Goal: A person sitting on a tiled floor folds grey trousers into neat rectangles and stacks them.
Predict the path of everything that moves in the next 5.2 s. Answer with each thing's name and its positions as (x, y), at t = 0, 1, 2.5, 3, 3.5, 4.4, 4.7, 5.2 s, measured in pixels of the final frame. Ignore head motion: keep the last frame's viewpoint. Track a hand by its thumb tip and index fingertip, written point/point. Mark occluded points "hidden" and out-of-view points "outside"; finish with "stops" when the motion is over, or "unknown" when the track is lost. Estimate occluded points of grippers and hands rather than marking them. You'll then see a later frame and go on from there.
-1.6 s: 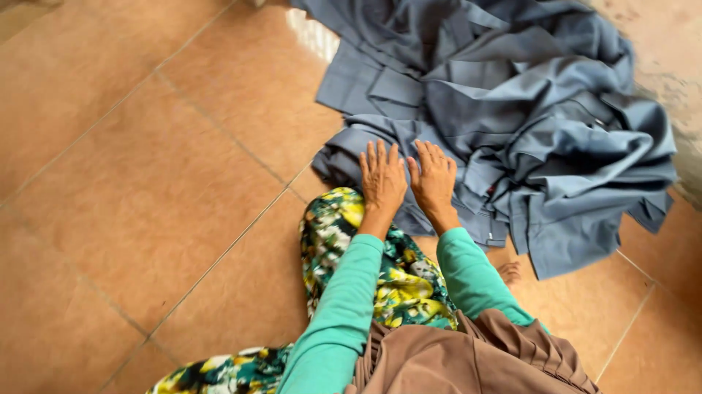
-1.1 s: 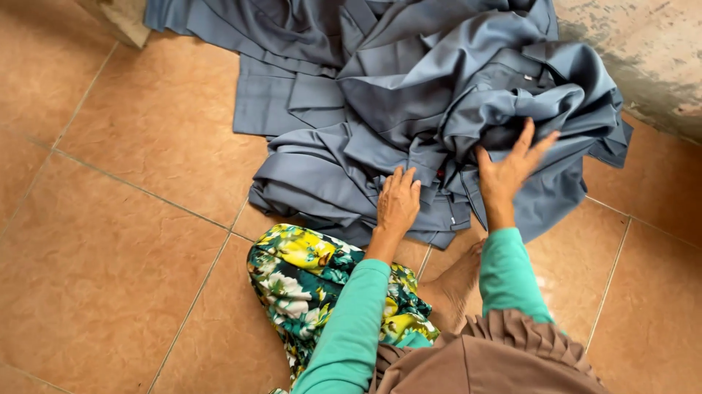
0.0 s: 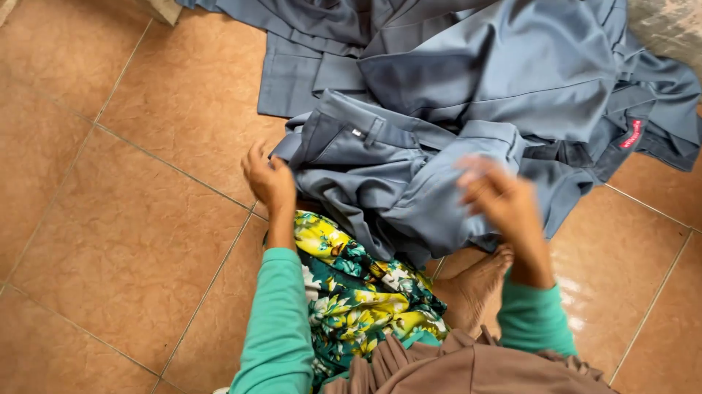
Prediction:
grey trousers: (422, 181) (362, 173) (338, 211) (237, 276) (212, 345) (201, 364) (218, 332) (168, 386)
left hand: (277, 158)/(264, 140) (205, 160)/(207, 152) (219, 259)/(218, 267) outside outside outside (228, 390)/(245, 386) outside
right hand: (465, 179)/(463, 162) (232, 101)/(232, 80) (263, 274)/(245, 266) (226, 359)/(192, 363) outside outside (261, 383)/(243, 384) (234, 376)/(214, 378)

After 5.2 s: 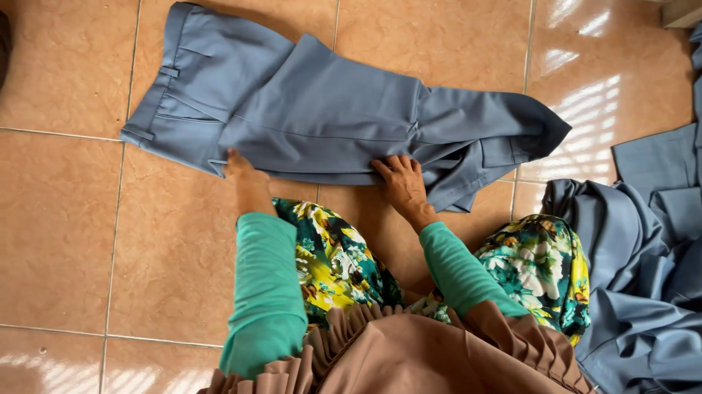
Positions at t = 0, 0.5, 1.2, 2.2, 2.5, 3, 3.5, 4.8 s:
grey trousers: (340, 120) (316, 111) (302, 117) (306, 124) (306, 125) (309, 128) (343, 125) (419, 123)
left hand: (232, 142)/(232, 153) (307, 135)/(312, 152) (272, 168)/(246, 186) (306, 192)/(293, 187) (294, 169)/(292, 182) (300, 172)/(290, 181) (307, 172)/(315, 181) (462, 188)/(466, 163)
right hand: (381, 181)/(375, 163) (417, 184)/(408, 163) (476, 113)/(480, 106) (496, 164)/(501, 160) (500, 166)/(506, 165) (495, 169)/(511, 162) (541, 154)/(546, 139) outside

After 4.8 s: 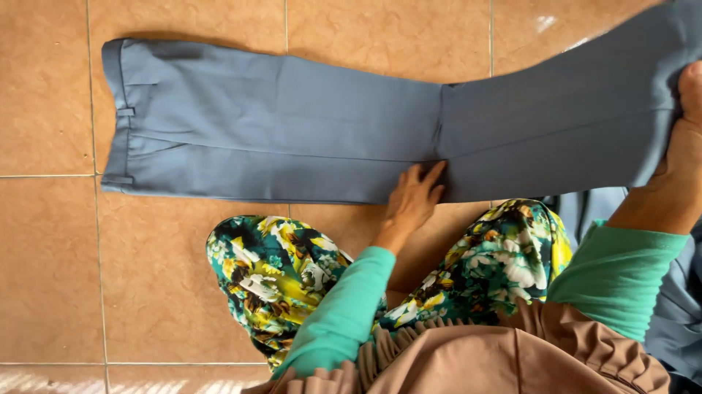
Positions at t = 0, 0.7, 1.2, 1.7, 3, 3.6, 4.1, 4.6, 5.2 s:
grey trousers: (384, 129) (320, 133) (323, 137) (324, 135) (393, 133) (360, 143) (366, 140) (364, 143) (300, 192)
left hand: (439, 188)/(441, 162) (347, 153)/(344, 158) (342, 174)/(330, 170) (334, 177)/(328, 171) (427, 211)/(434, 186) (400, 240)/(403, 236) (301, 160)/(293, 158) (312, 174)/(284, 172) (263, 209)/(251, 198)
right hand: (695, 71)/(677, 65) (434, 128)/(437, 119) (479, 158)/(490, 151) (474, 159)/(489, 148) (465, 105)/(479, 62) (392, 188)/(400, 161) (399, 187)/(405, 158) (396, 190)/(404, 159) (377, 235)/(362, 208)

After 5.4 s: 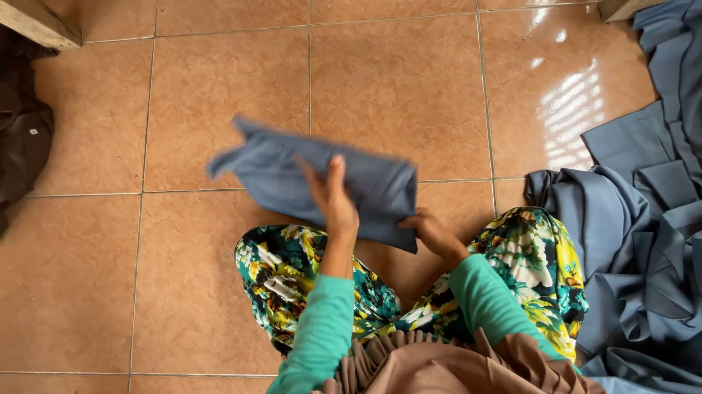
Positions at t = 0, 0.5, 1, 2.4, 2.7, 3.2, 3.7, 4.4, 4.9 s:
grey trousers: (324, 184) (384, 156) (385, 150) (376, 171) (353, 186) (157, 235) (183, 290) (152, 287) (152, 287)
left hand: (337, 161)/(305, 160) (394, 214)/(391, 231) (353, 192)/(344, 177) (380, 223)/(369, 229) (341, 227)/(336, 226) (124, 312)/(116, 295) (211, 351)/(190, 362) (194, 293)/(168, 287) (208, 245)/(189, 238)
right hand: (402, 225)/(397, 222) (433, 200)/(442, 184) (445, 178)/(454, 161) (433, 164)/(443, 167) (422, 139)/(434, 138) (208, 143)/(214, 125) (237, 247)/(248, 224) (220, 260)/(199, 235) (241, 236)/(223, 206)

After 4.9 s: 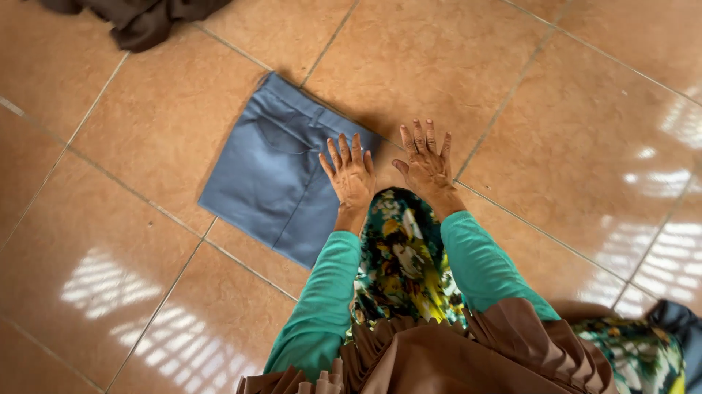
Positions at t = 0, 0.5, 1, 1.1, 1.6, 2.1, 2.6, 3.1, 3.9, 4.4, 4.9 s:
left hand: (366, 152)/(355, 134) (448, 142)/(440, 126) (562, 174)/(552, 155) (594, 190)/(587, 170) outside outside outside outside outside outside outside
right hand: (396, 162)/(405, 126) (480, 172)/(504, 140) (578, 210)/(617, 188) (605, 229)/(648, 209) outside outside outside outside outside outside outside

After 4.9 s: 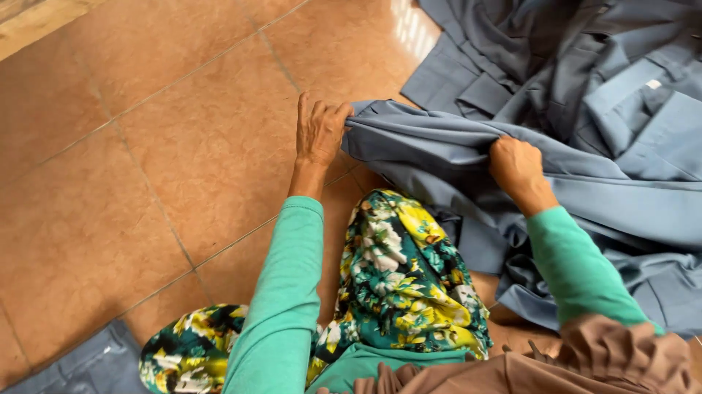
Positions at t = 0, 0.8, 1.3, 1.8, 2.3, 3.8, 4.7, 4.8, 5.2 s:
grey trousers: (537, 175) (375, 142) (315, 166) (287, 187) (246, 199) (187, 228) (204, 217) (207, 213) (255, 178)
left hand: (347, 128)/(344, 116) (123, 208)/(124, 205) (138, 293)/(145, 292) (169, 242)/(194, 253) (97, 253)/(120, 264) (161, 285)/(142, 288) (191, 260)/(193, 271) (206, 258)/(219, 272) (264, 210)/(268, 202)
right hand: (501, 151)/(502, 156) (305, 137)/(299, 128) (258, 233)/(259, 232) (218, 253)/(223, 249) (280, 232)/(285, 228) (276, 269)/(272, 265) (327, 195)/(342, 171) (328, 174)/(338, 149) (364, 92)/(352, 66)

